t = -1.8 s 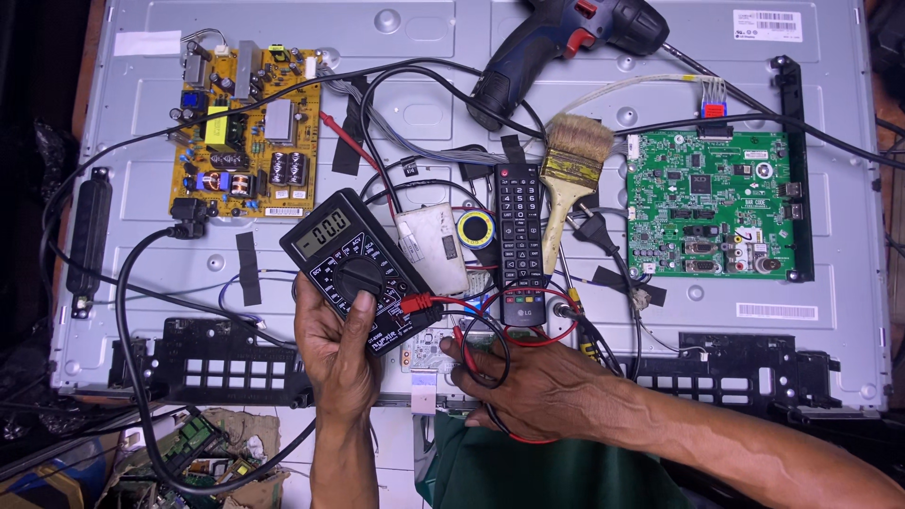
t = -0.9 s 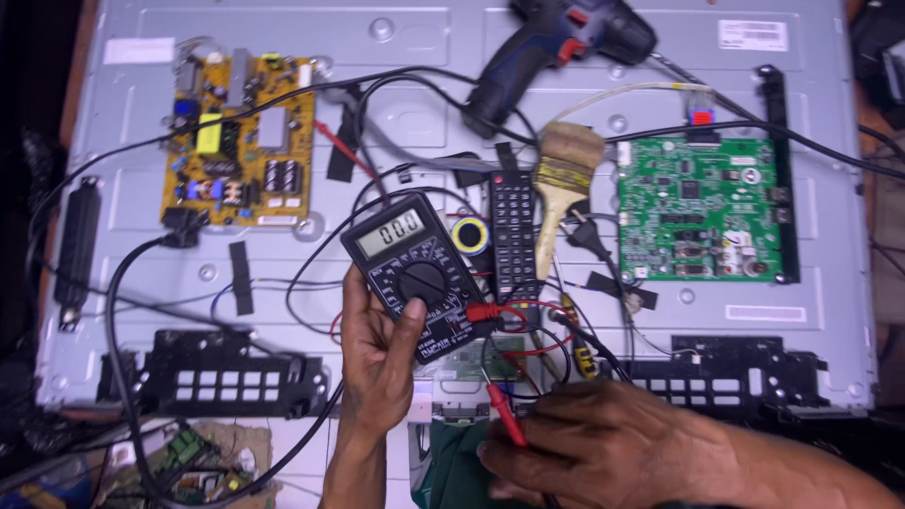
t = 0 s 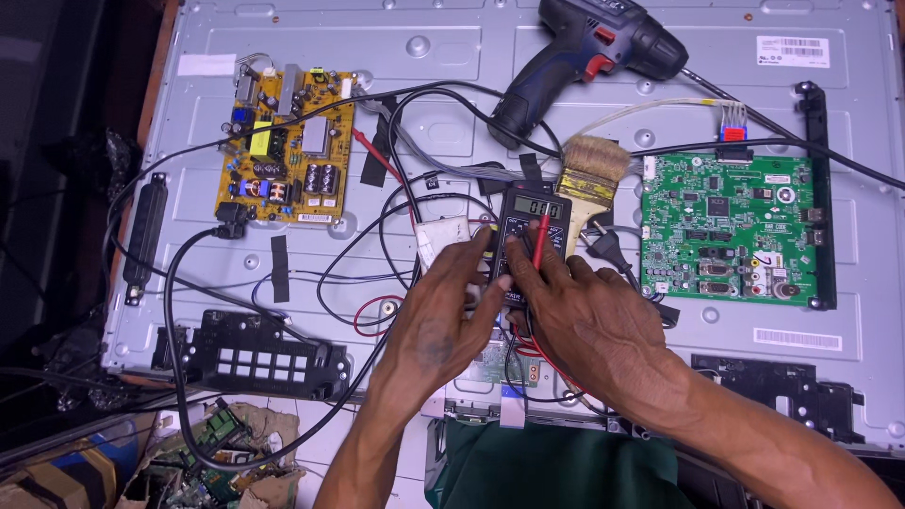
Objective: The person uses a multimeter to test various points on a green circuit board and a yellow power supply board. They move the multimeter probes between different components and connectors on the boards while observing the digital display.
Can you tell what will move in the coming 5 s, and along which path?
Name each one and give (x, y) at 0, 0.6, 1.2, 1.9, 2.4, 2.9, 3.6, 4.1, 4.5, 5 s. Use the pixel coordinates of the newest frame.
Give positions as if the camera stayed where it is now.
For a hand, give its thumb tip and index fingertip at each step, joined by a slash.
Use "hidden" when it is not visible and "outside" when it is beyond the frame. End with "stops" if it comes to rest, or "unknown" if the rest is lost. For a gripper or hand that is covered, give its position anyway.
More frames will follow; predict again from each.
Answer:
black digital multimeter: (533, 240) (527, 249) (529, 250) (520, 266) stops
red test probe: (540, 240) (529, 252) (532, 253) (519, 299) (519, 299) hidden hidden hidden hidden hidden
yellow and black screwdriver: (594, 352) (594, 352) (594, 352) (594, 352) (594, 352) (581, 324) (657, 332) (452, 305) (259, 305) (169, 190)
left hand: (504, 282)/(490, 226) (400, 357)/(409, 340) (402, 335)/(407, 333) (455, 342)/(444, 336) (495, 341)/(503, 325) (512, 328)/(517, 321) (479, 360)/(494, 346) (391, 339)/(398, 333) (320, 361)/(345, 315) (295, 303)/(304, 273)
right hand: (524, 305)/(515, 239) (530, 307)/(511, 253) (535, 307)/(515, 252) (624, 314)/(559, 264) (630, 346)/(600, 325) (600, 348)/(583, 308) (627, 349)/(630, 331) (450, 348)/(496, 324) (278, 355)/(164, 201) (192, 250)/(86, 108)

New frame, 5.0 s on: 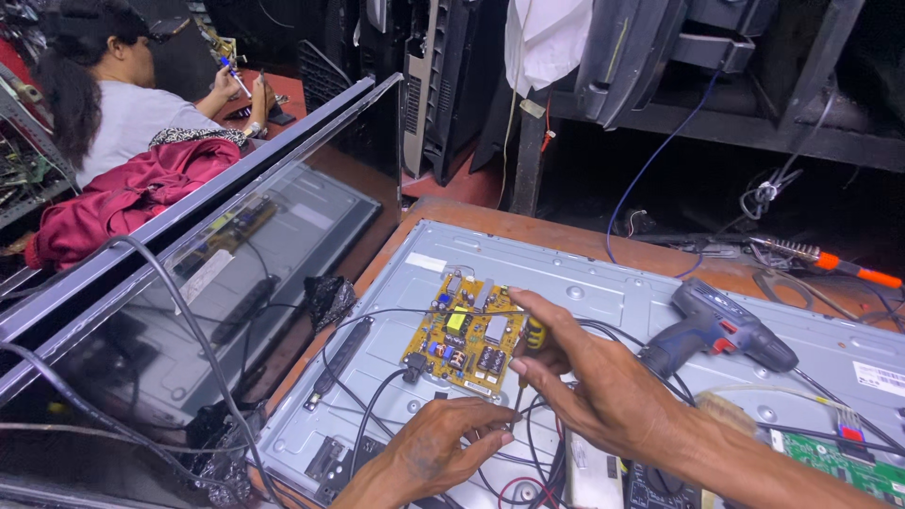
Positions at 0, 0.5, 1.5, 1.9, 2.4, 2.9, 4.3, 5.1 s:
yellow and black screwdriver: (533, 336) (499, 307) (445, 304) (438, 299) (428, 303) (424, 306) hidden hidden
left hand: (509, 437)/(516, 417) (479, 420)/(482, 397) (439, 374)/(441, 370) (434, 362)/(427, 365) (429, 360)/(420, 370) (426, 359)/(420, 370) (423, 340)/(423, 348) (431, 339)/(432, 351)
right hand: (521, 371)/(513, 290) (490, 342)/(483, 272) (445, 321)/(429, 290) (437, 312)/(418, 282) (427, 311)/(407, 284) (424, 314)/(402, 289) (421, 316)/(401, 285) (425, 318)/(410, 292)

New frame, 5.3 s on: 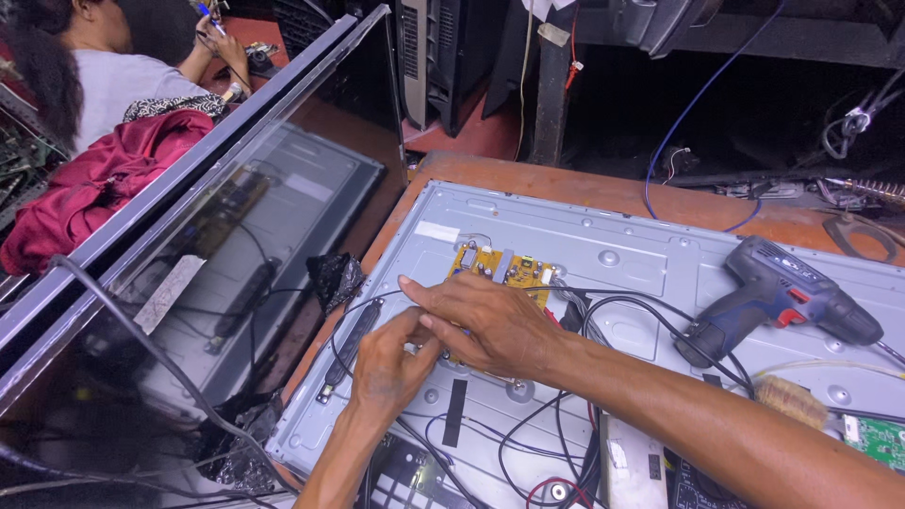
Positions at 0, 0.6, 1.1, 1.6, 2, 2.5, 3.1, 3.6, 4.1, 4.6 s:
left hand: (435, 329)/(431, 334) (431, 338)/(427, 337) (445, 341)/(429, 304) (440, 336)/(433, 309) (443, 332)/(439, 340) (444, 334)/(445, 355) (441, 334)/(445, 354) (445, 333)/(444, 353) (533, 432)/(529, 394) outside/(643, 462)
right hand: (429, 320)/(403, 288) (423, 325)/(401, 292) (422, 338)/(402, 294) (432, 331)/(409, 295) (433, 325)/(406, 296) (444, 334)/(417, 305) (432, 340)/(406, 314) (420, 341)/(389, 306) (523, 434)/(496, 391) (796, 496)/(817, 427)

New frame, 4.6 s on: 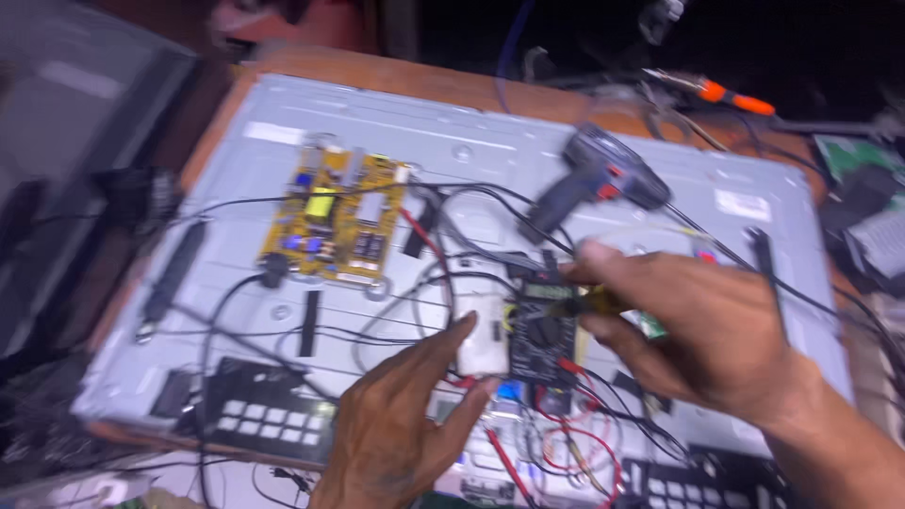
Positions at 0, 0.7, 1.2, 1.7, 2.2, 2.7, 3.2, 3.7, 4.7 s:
black digital multimeter: (544, 332) (556, 332) (538, 336) (559, 328) (504, 335) (486, 343) (486, 345) (453, 342) (497, 298)
yellow and black screwdriver: (601, 300) outside (750, 372) (781, 359) (714, 363) (632, 347) (567, 318) (557, 302) (839, 378)
black remote control: hidden hidden hidden hidden (567, 341) (567, 341) (557, 341) (558, 312) (556, 309)
left hand: (491, 385)/(471, 321) (601, 420)/(595, 325) (565, 400)/(583, 355) (594, 394)/(599, 355) (538, 402)/(543, 365) (513, 411)/(527, 370) (510, 409)/(527, 371) (483, 405)/(493, 364) (525, 355)/(536, 325)
right hand: (585, 318)/(597, 251) outside (738, 384)/(740, 330) (779, 378)/(790, 325) (717, 398)/(688, 366) (637, 395)/(621, 369) (561, 416)/(554, 321) (560, 385)/(549, 304) (810, 399)/(801, 338)

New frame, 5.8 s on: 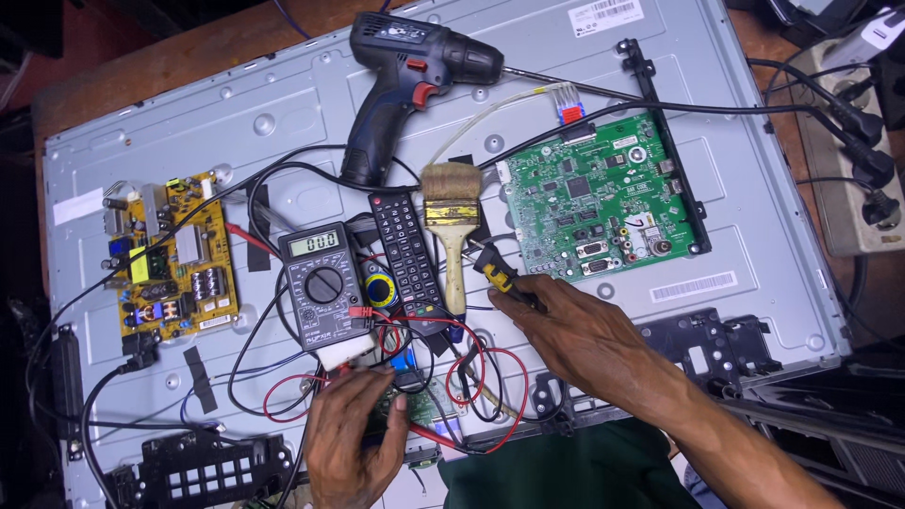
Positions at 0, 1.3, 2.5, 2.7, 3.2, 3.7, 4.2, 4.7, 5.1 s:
black digital multimeter: (325, 286) (325, 286) (325, 286) (325, 286) (340, 269) (347, 267) (377, 269) (450, 253) (450, 252)
red test probe: (431, 434) (442, 455) (655, 309) (684, 285) (621, 251) (532, 241) (520, 249) stops
yellow and black screwdriver: (506, 283) (473, 280) (518, 306) stops
left hand: (398, 398)/(388, 376) (433, 450)/(436, 448) (405, 386)/(359, 354) (390, 357)/(333, 308) (388, 322)/(357, 281) (407, 331)/(368, 264) (428, 335)/(394, 293) (491, 316)/(469, 278) (495, 310)/(472, 272)
right hand: (538, 325)/(495, 296) (501, 334)/(484, 296) (712, 381)/(667, 330) (687, 317)/(685, 297) (637, 295)/(628, 253) (533, 294)/(526, 253) (528, 307)/(512, 267) stops

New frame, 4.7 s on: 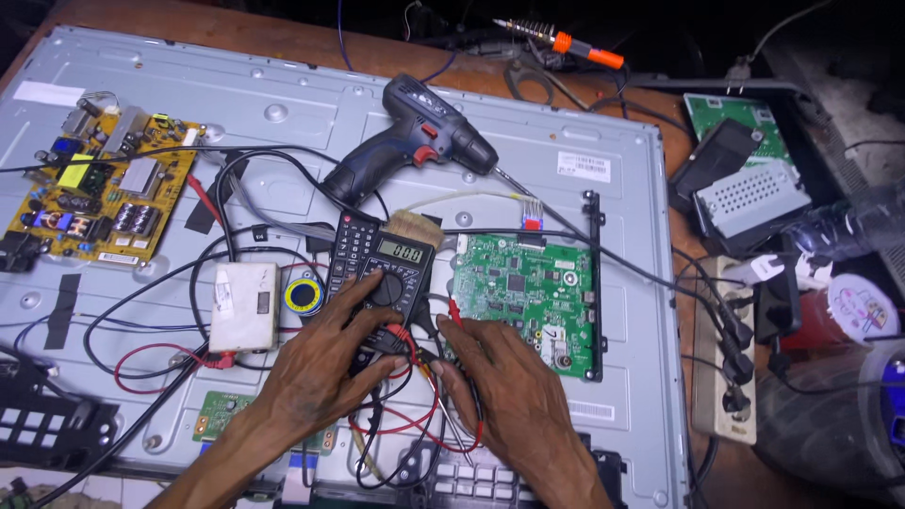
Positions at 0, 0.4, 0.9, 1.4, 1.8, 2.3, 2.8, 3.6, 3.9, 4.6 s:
red test probe: (455, 311) (451, 309) (459, 309) (460, 309) (452, 311) (475, 304) (529, 378) (561, 327) (568, 327) (616, 347)
left hand: (399, 361)/(395, 319) (406, 357)/(400, 313) (404, 358)/(398, 312) (405, 360)/(396, 313) (404, 360)/(398, 311) (391, 352)/(389, 292) (375, 350)/(356, 275) (374, 352)/(372, 278) (387, 345)/(387, 291) (378, 361)/(382, 301)
right hand: (439, 363)/(442, 321) (433, 361)/(436, 319) (445, 354)/(444, 321) (446, 354)/(443, 319) (436, 363)/(437, 324) (458, 353)/(455, 315) (522, 326)/(520, 351) (546, 330)/(556, 288) (562, 332)/(558, 293) (627, 342)/(571, 367)

